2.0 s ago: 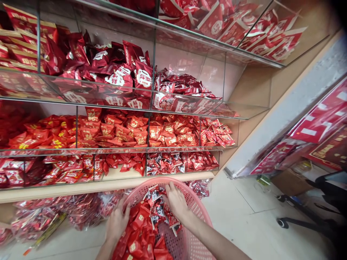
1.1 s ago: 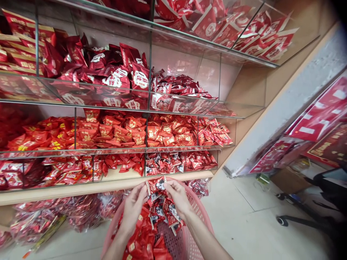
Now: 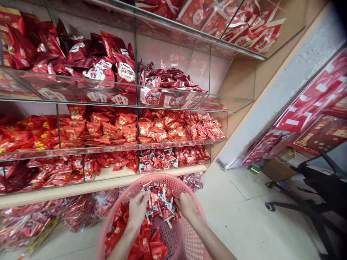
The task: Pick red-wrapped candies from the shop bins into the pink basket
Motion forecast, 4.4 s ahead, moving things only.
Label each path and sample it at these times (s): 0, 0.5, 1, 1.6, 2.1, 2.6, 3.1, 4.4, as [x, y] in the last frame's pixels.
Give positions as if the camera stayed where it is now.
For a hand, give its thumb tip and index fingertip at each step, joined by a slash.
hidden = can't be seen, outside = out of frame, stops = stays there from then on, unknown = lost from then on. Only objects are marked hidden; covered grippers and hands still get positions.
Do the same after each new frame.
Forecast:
left hand: [151, 192]/[151, 197] [151, 191]/[151, 197] [153, 193]/[152, 199] [172, 185]/[172, 191] [143, 189]/[146, 187] [116, 206]/[115, 202] stops
right hand: [179, 199]/[179, 198] [187, 202]/[182, 204] [185, 215]/[177, 212] [184, 215]/[178, 214] [173, 207]/[176, 205] [175, 162]/[173, 158] [173, 162]/[171, 163] [171, 191]/[171, 184]

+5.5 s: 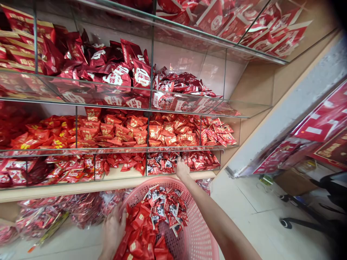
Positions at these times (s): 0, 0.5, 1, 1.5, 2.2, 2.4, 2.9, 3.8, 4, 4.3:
red and white wrapped candy: hidden hidden hidden hidden [159, 162] [164, 163] [167, 199] [169, 213] [168, 215] [168, 217]
left hand: [124, 210]/[121, 203] [124, 209]/[122, 203] [124, 209]/[122, 203] [124, 210]/[122, 203] [123, 208]/[121, 202] [129, 200]/[128, 194] [170, 209]/[169, 217] [168, 224]/[169, 234] [166, 221]/[167, 229] [165, 224]/[164, 236]
right hand: [177, 167]/[179, 158] [177, 164]/[180, 157] [168, 192]/[163, 179] [164, 179]/[163, 178] [159, 159]/[157, 161] [166, 163]/[166, 166] [175, 201]/[175, 203] [179, 214]/[179, 213] [178, 216]/[178, 215] [177, 213]/[175, 213]

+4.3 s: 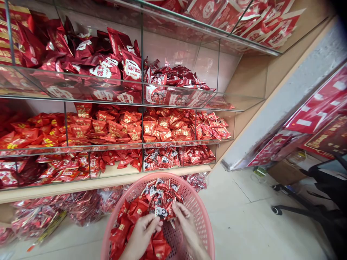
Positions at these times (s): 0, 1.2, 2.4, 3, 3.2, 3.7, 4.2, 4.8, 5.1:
red and white wrapped candy: [164, 211] [134, 190] [144, 188] hidden hidden hidden hidden hidden hidden
red and white wrapped candy: hidden hidden hidden hidden hidden hidden hidden [160, 193] [157, 209]
left hand: [161, 217]/[161, 228] [129, 186]/[129, 188] [139, 191]/[142, 187] [139, 193]/[142, 190] [131, 192]/[133, 187] [126, 199]/[124, 192] [125, 199]/[123, 192] [154, 188]/[156, 183] [154, 204]/[152, 206]
right hand: [173, 207]/[171, 206] [176, 205]/[172, 206] [174, 207]/[171, 209] [174, 206]/[171, 209] [173, 193]/[171, 195] [157, 167]/[163, 165] unknown

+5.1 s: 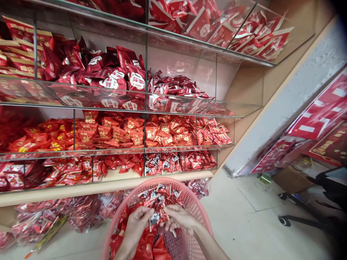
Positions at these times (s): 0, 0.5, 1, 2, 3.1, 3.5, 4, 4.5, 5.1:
red and white wrapped candy: [158, 215] [159, 220] [166, 217] [166, 211] hidden hidden hidden hidden hidden
left hand: [155, 209]/[153, 212] [153, 219]/[152, 224] [164, 219]/[160, 221] [160, 207]/[157, 206] [160, 209]/[155, 206] [162, 209]/[157, 205] [164, 211]/[158, 206] [162, 208]/[158, 204] [132, 203]/[129, 194]
right hand: [165, 205]/[165, 212] [166, 208]/[172, 219] [171, 209]/[171, 220] [168, 213]/[169, 218] [168, 204]/[170, 209] [171, 207]/[171, 210] [171, 207]/[172, 210] [168, 206]/[169, 208] [172, 179]/[174, 185]

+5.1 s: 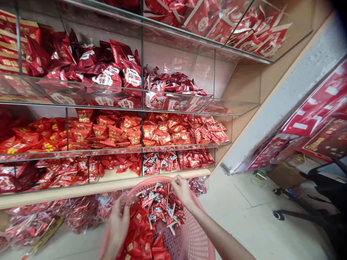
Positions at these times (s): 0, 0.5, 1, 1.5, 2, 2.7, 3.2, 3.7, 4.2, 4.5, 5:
red and white wrapped candy: hidden hidden [165, 165] [162, 231] [164, 228] [167, 224] [162, 221] [144, 195] hidden hidden hidden
left hand: [130, 203]/[127, 194] [114, 212]/[109, 203] [128, 204]/[125, 196] [159, 222]/[160, 220] [158, 222]/[159, 221] [158, 223]/[158, 227] [158, 224]/[156, 230] [142, 194]/[139, 197] [145, 187]/[143, 192] [131, 189]/[131, 190] [123, 199]/[124, 196]
right hand: [170, 178]/[172, 184] [164, 170]/[168, 163] [164, 172]/[166, 166] [163, 241]/[161, 220] [173, 217]/[170, 223] [175, 213]/[172, 218] [173, 219]/[171, 226] [175, 218]/[171, 222] [174, 217]/[172, 222] [176, 211]/[173, 219] [161, 163]/[161, 158]

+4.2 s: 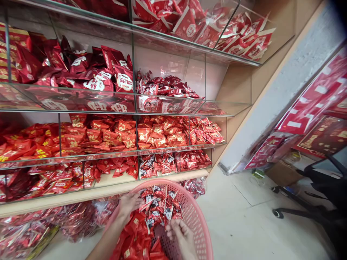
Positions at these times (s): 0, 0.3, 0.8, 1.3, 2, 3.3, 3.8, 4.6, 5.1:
red and white wrapped candy: hidden hidden hidden [171, 161] [161, 215] [164, 228] [171, 224] hidden hidden
left hand: [142, 191]/[140, 196] [128, 194]/[128, 194] [120, 204]/[122, 201] [119, 204]/[120, 201] [153, 217]/[153, 216] [163, 230]/[161, 234] [166, 206]/[162, 213] [164, 202]/[160, 210] [168, 201]/[164, 209]
right hand: [172, 221]/[170, 226] [173, 215]/[171, 222] [158, 166]/[158, 160] [170, 159]/[169, 160] [172, 212]/[171, 214] [173, 219]/[173, 220] [184, 212]/[184, 208] [182, 215]/[181, 213] [181, 215]/[180, 214]

